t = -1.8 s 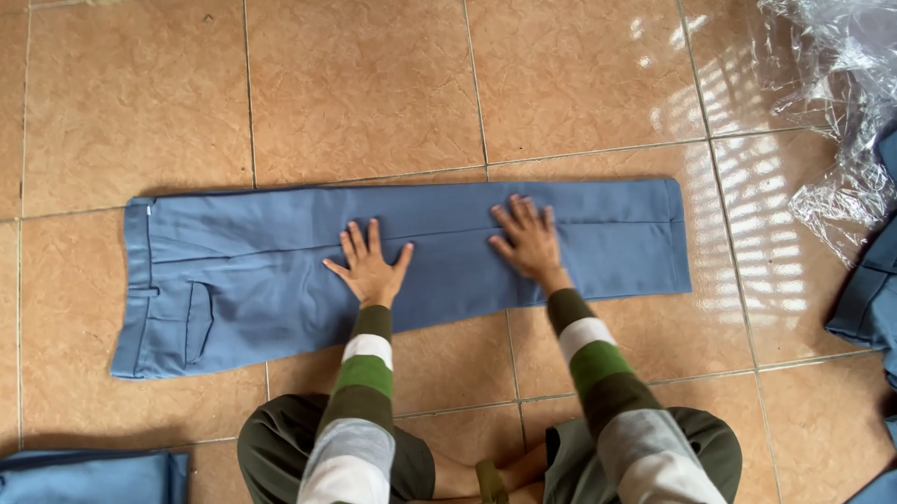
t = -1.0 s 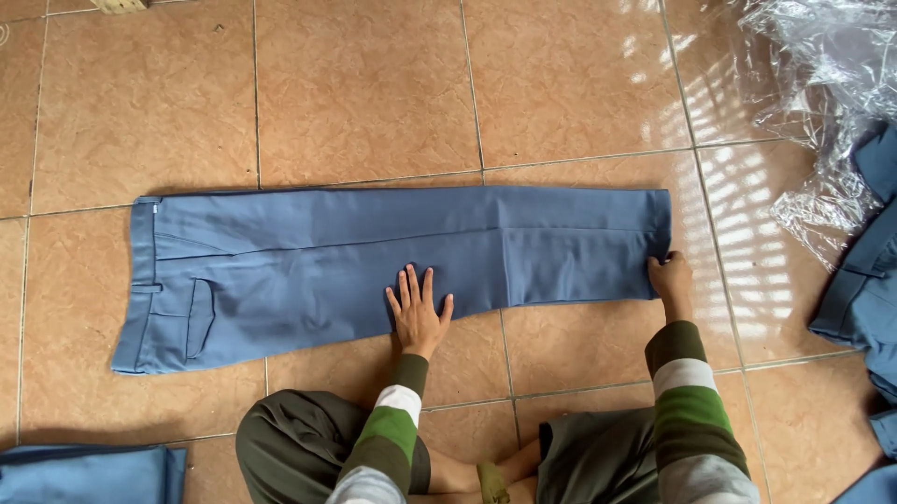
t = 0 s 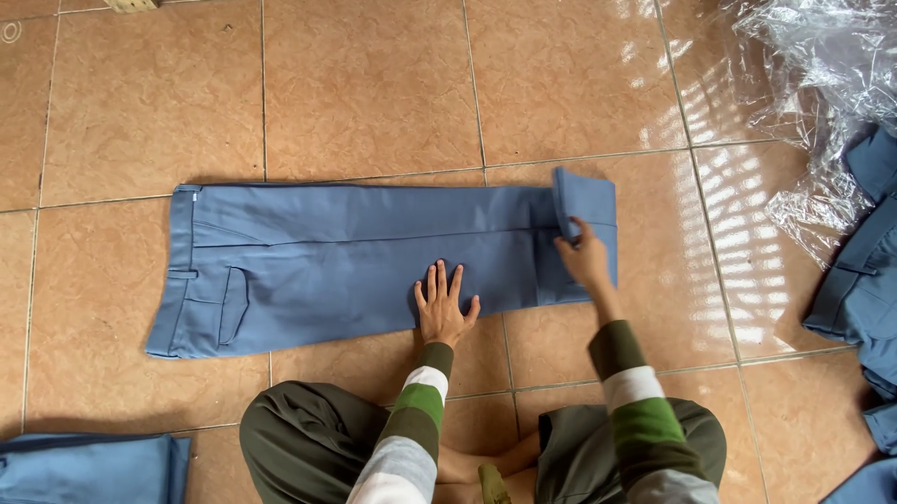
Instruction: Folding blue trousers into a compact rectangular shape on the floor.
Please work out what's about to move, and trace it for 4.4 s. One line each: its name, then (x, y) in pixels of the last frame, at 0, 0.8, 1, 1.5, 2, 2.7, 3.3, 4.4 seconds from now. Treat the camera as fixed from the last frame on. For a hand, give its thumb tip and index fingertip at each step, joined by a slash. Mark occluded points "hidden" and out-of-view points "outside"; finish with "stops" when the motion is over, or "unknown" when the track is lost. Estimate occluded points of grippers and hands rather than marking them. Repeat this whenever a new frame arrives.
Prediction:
blue trousers: (385, 258) (366, 261) (358, 260) (350, 257) (334, 258) (378, 258) (400, 258) (400, 257)
left hand: (475, 297)/(459, 266) (455, 291)/(450, 277) (442, 287)/(439, 275) (411, 276)/(410, 282) (345, 283)/(326, 280) (403, 291)/(387, 276) (419, 286)/(414, 274) (455, 270)/(430, 243)
right hand: (559, 242)/(573, 219) (445, 273)/(453, 252) (421, 281)/(420, 260) (539, 292)/(549, 276) (492, 296)/(503, 275) (556, 284)/(556, 278) (573, 280)/(578, 273) (577, 270)/(603, 253)

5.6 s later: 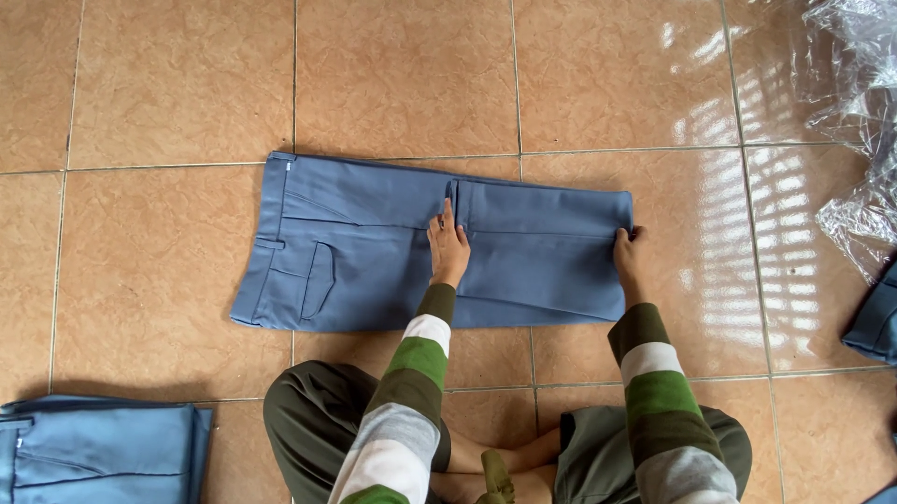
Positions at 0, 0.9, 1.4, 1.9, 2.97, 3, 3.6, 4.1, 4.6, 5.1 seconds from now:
blue trousers: (435, 249) (440, 244) (467, 248) (511, 256) (461, 251) (458, 250) (444, 249) (458, 254) (487, 262) (487, 262)
left hand: (459, 228)/(447, 199) (469, 278)/(449, 243) (498, 286)/(478, 249) (561, 293)/(544, 254) (433, 235)/(429, 235) (425, 235)/(420, 234) (372, 239)/(364, 236) (374, 248)/(366, 242) (471, 276)/(469, 238) (421, 267)/(374, 237)
right hand: (615, 227)/(621, 229) (621, 257)/(643, 247) (652, 261)/(666, 245) (661, 251)/(685, 223) (568, 268)/(578, 259) (565, 269)/(574, 260) (533, 255)/(538, 252) (539, 254)/(550, 254) (478, 278)/(476, 251) (542, 268)/(560, 240)

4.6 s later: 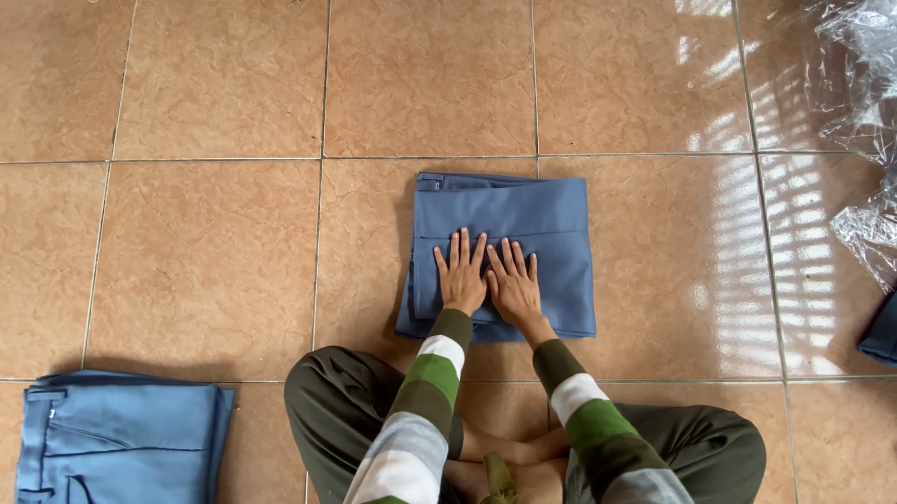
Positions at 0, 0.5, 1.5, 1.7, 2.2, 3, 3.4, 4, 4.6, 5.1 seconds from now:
blue trousers: (499, 256) (499, 256) (495, 250) (504, 272) (523, 172) (506, 230) (506, 243) stops
left hand: (486, 272)/(483, 234) (437, 261)/(392, 233) (451, 216)/(409, 200) (449, 225)/(415, 218) (456, 169)/(431, 129) (429, 306)/(434, 286) (489, 256)/(481, 223) (437, 233)/(398, 222) (485, 271)/(465, 242) (475, 260)/(462, 231)
right hand: (492, 271)/(490, 245) (555, 262)/(572, 235) (557, 216)/(593, 196) (560, 246)/(579, 231) (625, 175)/(634, 155) (586, 314)/(570, 281) (488, 260)/(490, 234) (568, 245)/(588, 226) (492, 270)/(499, 242) (483, 269)/(483, 240)

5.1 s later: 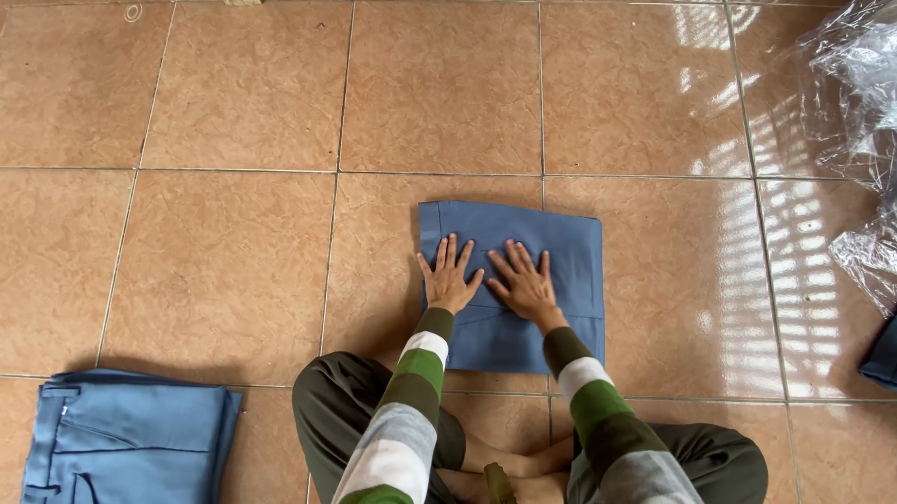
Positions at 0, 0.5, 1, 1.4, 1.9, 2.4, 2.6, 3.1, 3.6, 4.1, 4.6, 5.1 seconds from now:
blue trousers: (513, 287) (515, 284) (520, 264) (512, 278) (520, 272) (472, 235) (390, 228) (194, 344) (103, 484) (104, 492) outside outside
left hand: (481, 271)/(470, 243) (523, 351)/(493, 368) (476, 290)/(461, 296) (456, 264)/(431, 270) (469, 248)/(451, 253) (401, 230)/(394, 228) (313, 246)/(315, 242) (141, 410)/(153, 402) outside outside (175, 482)/outside (177, 426)/(132, 437)
right hand: (489, 281)/(490, 252) (553, 259)/(582, 227) (559, 288)/(593, 295) (555, 273)/(582, 275) (570, 262)/(586, 258) (540, 215)/(551, 208) (463, 198)/(474, 183) (255, 277)/(274, 258) (131, 401)/(139, 364) (209, 398)/(198, 364) (199, 441)/(193, 403) (204, 461)/(195, 439)

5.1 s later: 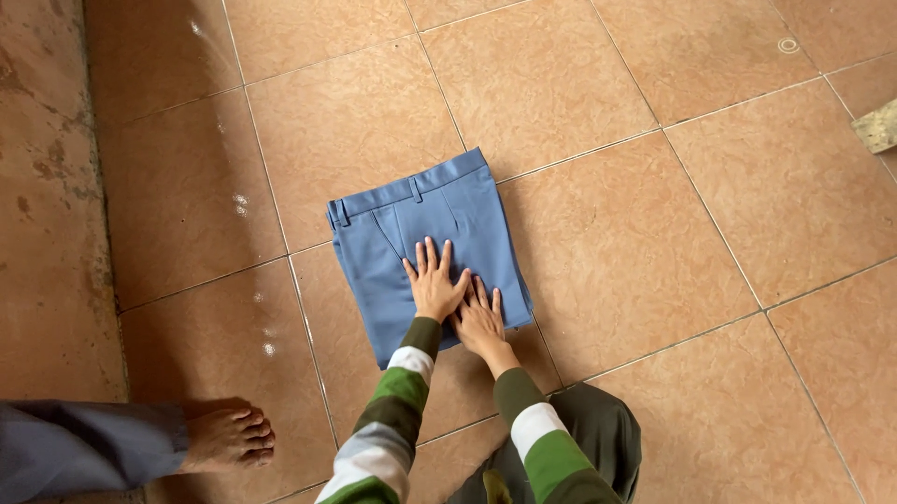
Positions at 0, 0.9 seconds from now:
left hand: (470, 274)/(448, 241) (428, 287)/(376, 273)
right hand: (449, 310)/(456, 287) (468, 314)/(495, 286)

